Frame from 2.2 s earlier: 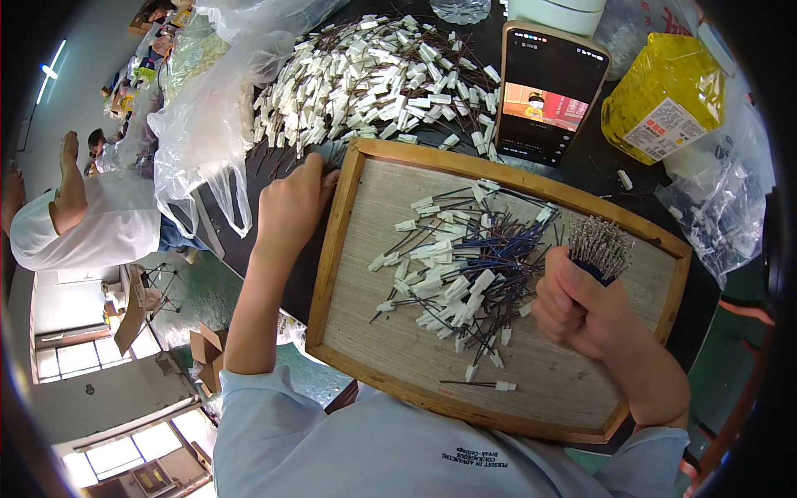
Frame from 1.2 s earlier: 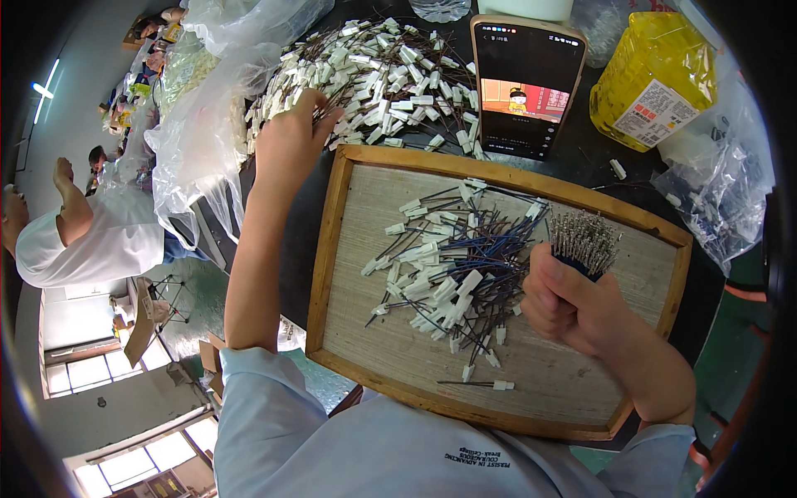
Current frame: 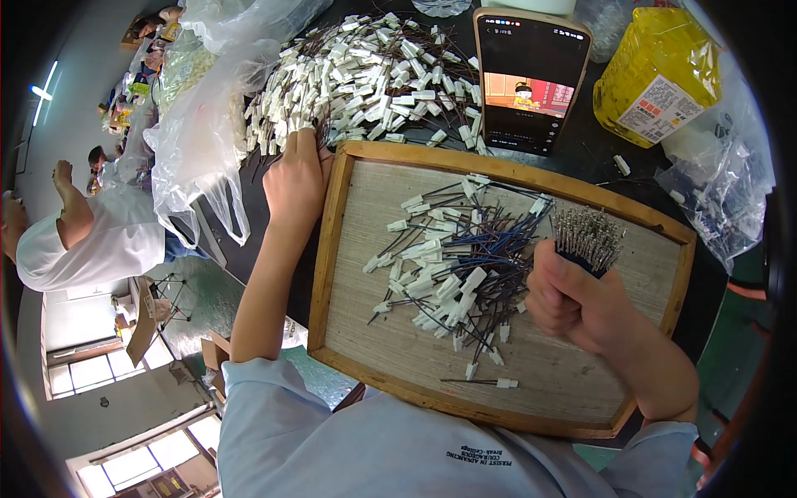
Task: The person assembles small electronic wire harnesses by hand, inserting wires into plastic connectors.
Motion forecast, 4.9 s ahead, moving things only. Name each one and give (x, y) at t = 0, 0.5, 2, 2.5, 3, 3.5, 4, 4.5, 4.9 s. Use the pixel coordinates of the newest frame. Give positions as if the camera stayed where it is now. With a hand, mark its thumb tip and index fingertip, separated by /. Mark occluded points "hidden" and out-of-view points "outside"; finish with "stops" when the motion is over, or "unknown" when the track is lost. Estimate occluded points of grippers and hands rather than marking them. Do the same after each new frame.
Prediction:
bundle of blue wires with metal terminals: (585, 247) (584, 246) (584, 245) (584, 244) (586, 246) (585, 244) (585, 245) (589, 250) (607, 273)
handful of white connectors with brown wires: (300, 129) (280, 152) hidden (321, 108) (290, 149) (293, 169) (260, 171) (266, 163) (478, 223)
left hand: (324, 146)/(312, 144) (268, 119)/(281, 115) (341, 110)/(344, 100) (322, 111)/(315, 100) (302, 114)/(310, 132) (284, 136)/(299, 136) (270, 141)/(292, 143) (277, 132)/(301, 137) (475, 216)/(476, 209)
right hand: (546, 252)/(560, 297) (547, 254)/(560, 296) (549, 257)/(558, 296) (548, 256)/(558, 298) (549, 259)/(558, 297) (549, 256)/(557, 295) (546, 255)/(558, 295) (564, 244)/(528, 282) (543, 272)/(544, 263)

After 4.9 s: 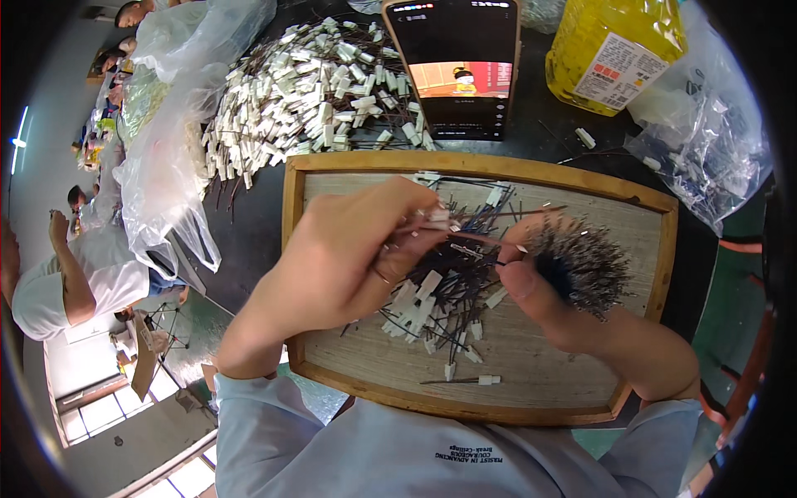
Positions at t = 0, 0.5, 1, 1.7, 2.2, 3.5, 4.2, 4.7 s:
bundle of blue wires with metal terminals: (573, 264) (600, 246) (598, 236) (573, 223) (584, 222) (583, 247) (570, 272) (547, 264)
handful of white connectors with brown wires: (421, 228) (440, 244) (436, 250) (462, 277) (423, 249) (381, 208) (421, 239) (334, 196)
left hand: (414, 222)/(418, 212) (439, 230)/(442, 222) (416, 232)/(439, 216) (432, 260)/(451, 232) (408, 229)/(410, 206) (393, 181)/(445, 161) (454, 255)/(461, 249) (340, 145)/(377, 153)
right hand: (498, 272)/(501, 261) (508, 255)/(513, 271) (511, 252)/(516, 266) (499, 253)/(501, 245) (505, 227)/(505, 238) (512, 238)/(515, 229) (486, 281)/(489, 265) (485, 276)/(499, 258)

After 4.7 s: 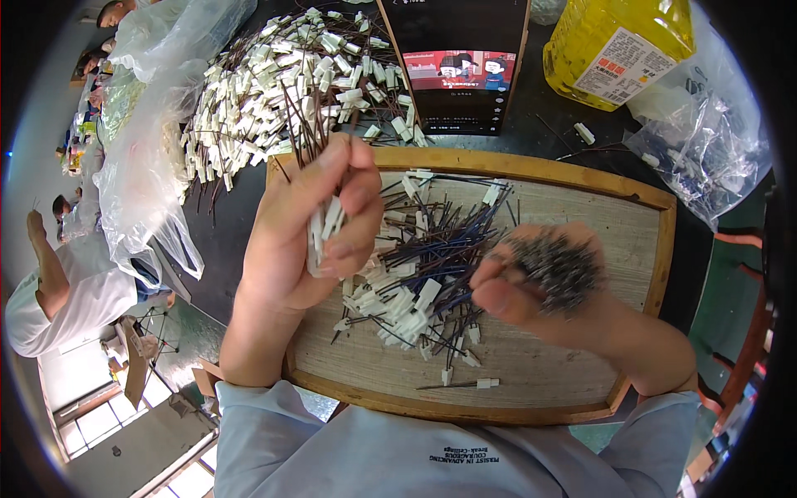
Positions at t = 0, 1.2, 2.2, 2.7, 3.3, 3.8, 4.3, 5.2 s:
bundle of blue wires with metal terminals: (552, 269) (576, 287) (538, 302) (546, 286) (555, 275) (603, 254) (559, 229) (591, 267)
handful of white connectors with brown wires: (320, 199) (423, 247) (445, 300) (435, 274) (380, 239) (346, 220) (339, 213) (410, 222)
left hand: (326, 142)/(368, 150) (460, 249)/(455, 262) (482, 362)/(478, 281) (480, 324)/(468, 260) (437, 270)/(403, 243) (383, 211)/(372, 209) (341, 142)/(373, 170) (443, 224)/(438, 226)
right hand: (487, 283)/(500, 262) (486, 298)/(478, 262) (480, 330)/(478, 304) (478, 322)/(474, 297) (482, 291)/(481, 269) (498, 278)/(501, 251) (504, 245)/(497, 234) (500, 273)/(508, 260)

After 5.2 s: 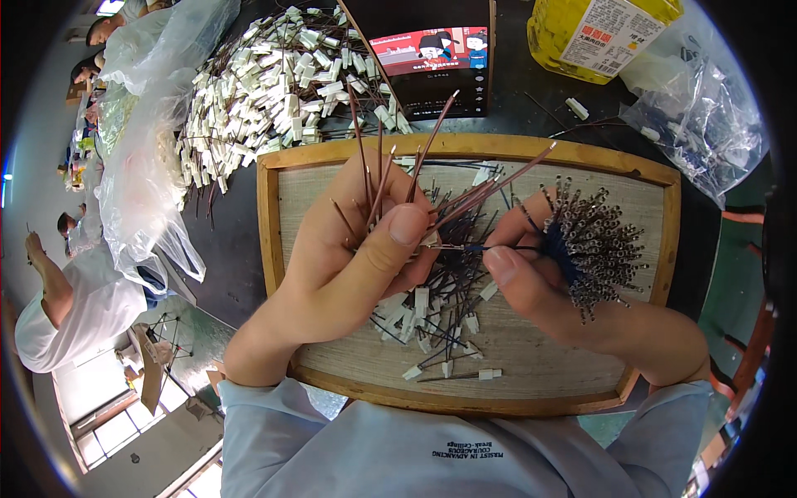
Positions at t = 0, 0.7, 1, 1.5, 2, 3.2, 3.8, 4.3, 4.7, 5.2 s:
bundle of blue wires with metal terminals: (585, 249) (557, 256) (582, 229) (577, 197) (561, 211) (563, 279) (515, 285) (516, 267) (542, 274) (565, 278)
handful of white connectors with brown wires: (384, 212) (430, 262) (371, 225) (291, 187) (336, 191) (404, 227) (416, 242) (325, 203) (385, 223) (374, 221)
left hand: (417, 212)/(415, 214) (455, 260)/(432, 238) (402, 220)/(382, 204) (271, 136)/(326, 154) (306, 132)/(363, 146) (426, 225)/(422, 239) (414, 241)/(415, 244) (290, 136)/(356, 200) (390, 189)/(418, 227) (388, 206)/(409, 251)
right hand: (486, 260)/(494, 245) (475, 282)/(476, 261) (485, 240)/(493, 231) (481, 236)/(493, 222) (495, 221)/(484, 217) (476, 306)/(486, 271) (472, 300)/(473, 259) (463, 286)/(474, 247) (476, 304)/(474, 249) (479, 304)/(486, 245)

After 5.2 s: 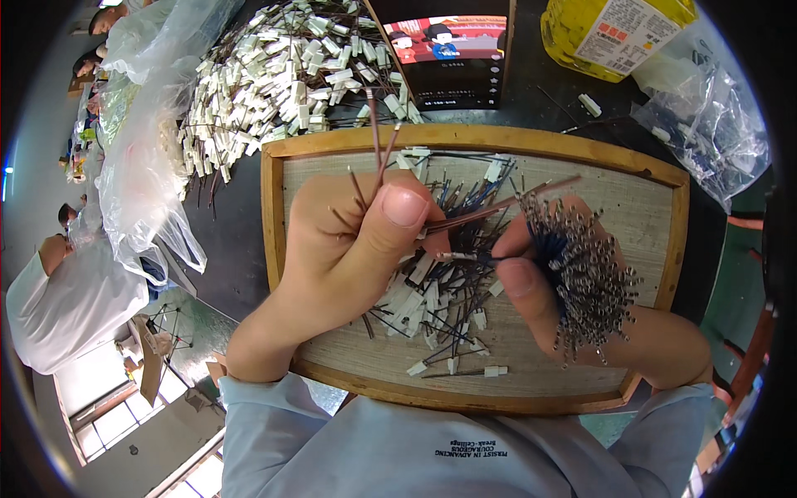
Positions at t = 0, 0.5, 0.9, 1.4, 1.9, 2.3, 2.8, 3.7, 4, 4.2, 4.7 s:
bundle of blue wires with metal terminals: (580, 274) (582, 268) (561, 219) (604, 248) (560, 255) (576, 252) (581, 237) (603, 238) (546, 204) (577, 176) (551, 334)
handful of white connectors with brown wires: (386, 209) (407, 258) (454, 307) (313, 176) (371, 199) (375, 209) (414, 242) (360, 219) (303, 187) (298, 182) (378, 175)
left hand: (405, 192)/(420, 243) (470, 258)/(429, 238) (492, 278)/(426, 234) (292, 125)/(316, 146) (394, 139)/(407, 151) (413, 164)/(417, 162) (442, 220)/(436, 185) (389, 186)/(392, 230) (298, 118)/(300, 149) (289, 112)/(294, 128) (310, 89)/(352, 113)
right hand: (491, 299)/(501, 238) (485, 295)/(489, 254) (483, 258)/(476, 252) (504, 266)/(505, 261) (498, 267)/(497, 230) (487, 272)/(491, 242) (477, 278)/(477, 260) (485, 259)/(495, 248) (478, 238)/(488, 230) (530, 185)/(517, 210) (484, 342)/(485, 314)

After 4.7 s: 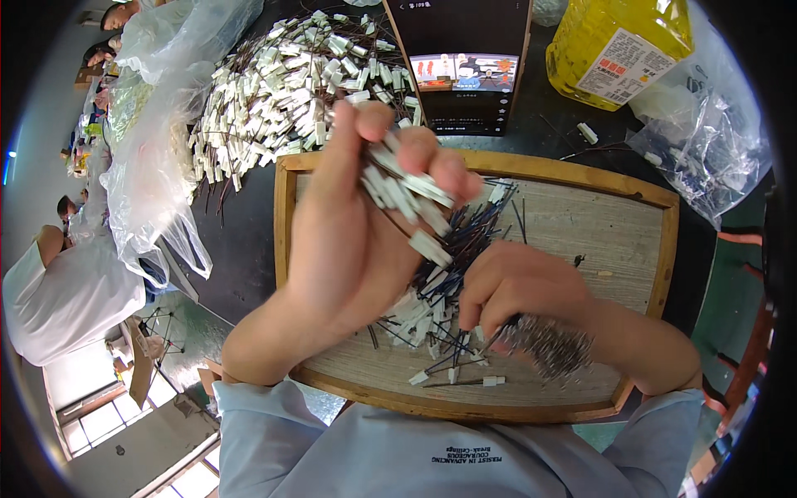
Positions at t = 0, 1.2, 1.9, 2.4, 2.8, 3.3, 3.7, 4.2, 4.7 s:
bundle of blue wires with metal terminals: (548, 342) (563, 256) (597, 262) (598, 270) (585, 273) (626, 250) (539, 273) (614, 229) (611, 244)
handful of white connectors with brown wires: (402, 197) (372, 177) (411, 212) (407, 207) (431, 243) (333, 194) (323, 173) (358, 173) (408, 217)
left hand: (343, 112)/(384, 140) (354, 118)/(415, 105) (464, 199)/(472, 185) (445, 181)/(476, 198) (483, 243)/(494, 215) (362, 147)/(396, 147) (311, 113)/(358, 105) (388, 149)/(431, 134) (461, 219)/(487, 186)
right hand: (487, 350)/(490, 324) (500, 268)/(493, 271) (527, 241)/(507, 258) (527, 249)/(511, 250) (506, 274)/(501, 254) (527, 248)/(530, 234) (482, 286)/(488, 269) (575, 225)/(536, 217) (515, 255)/(521, 249)

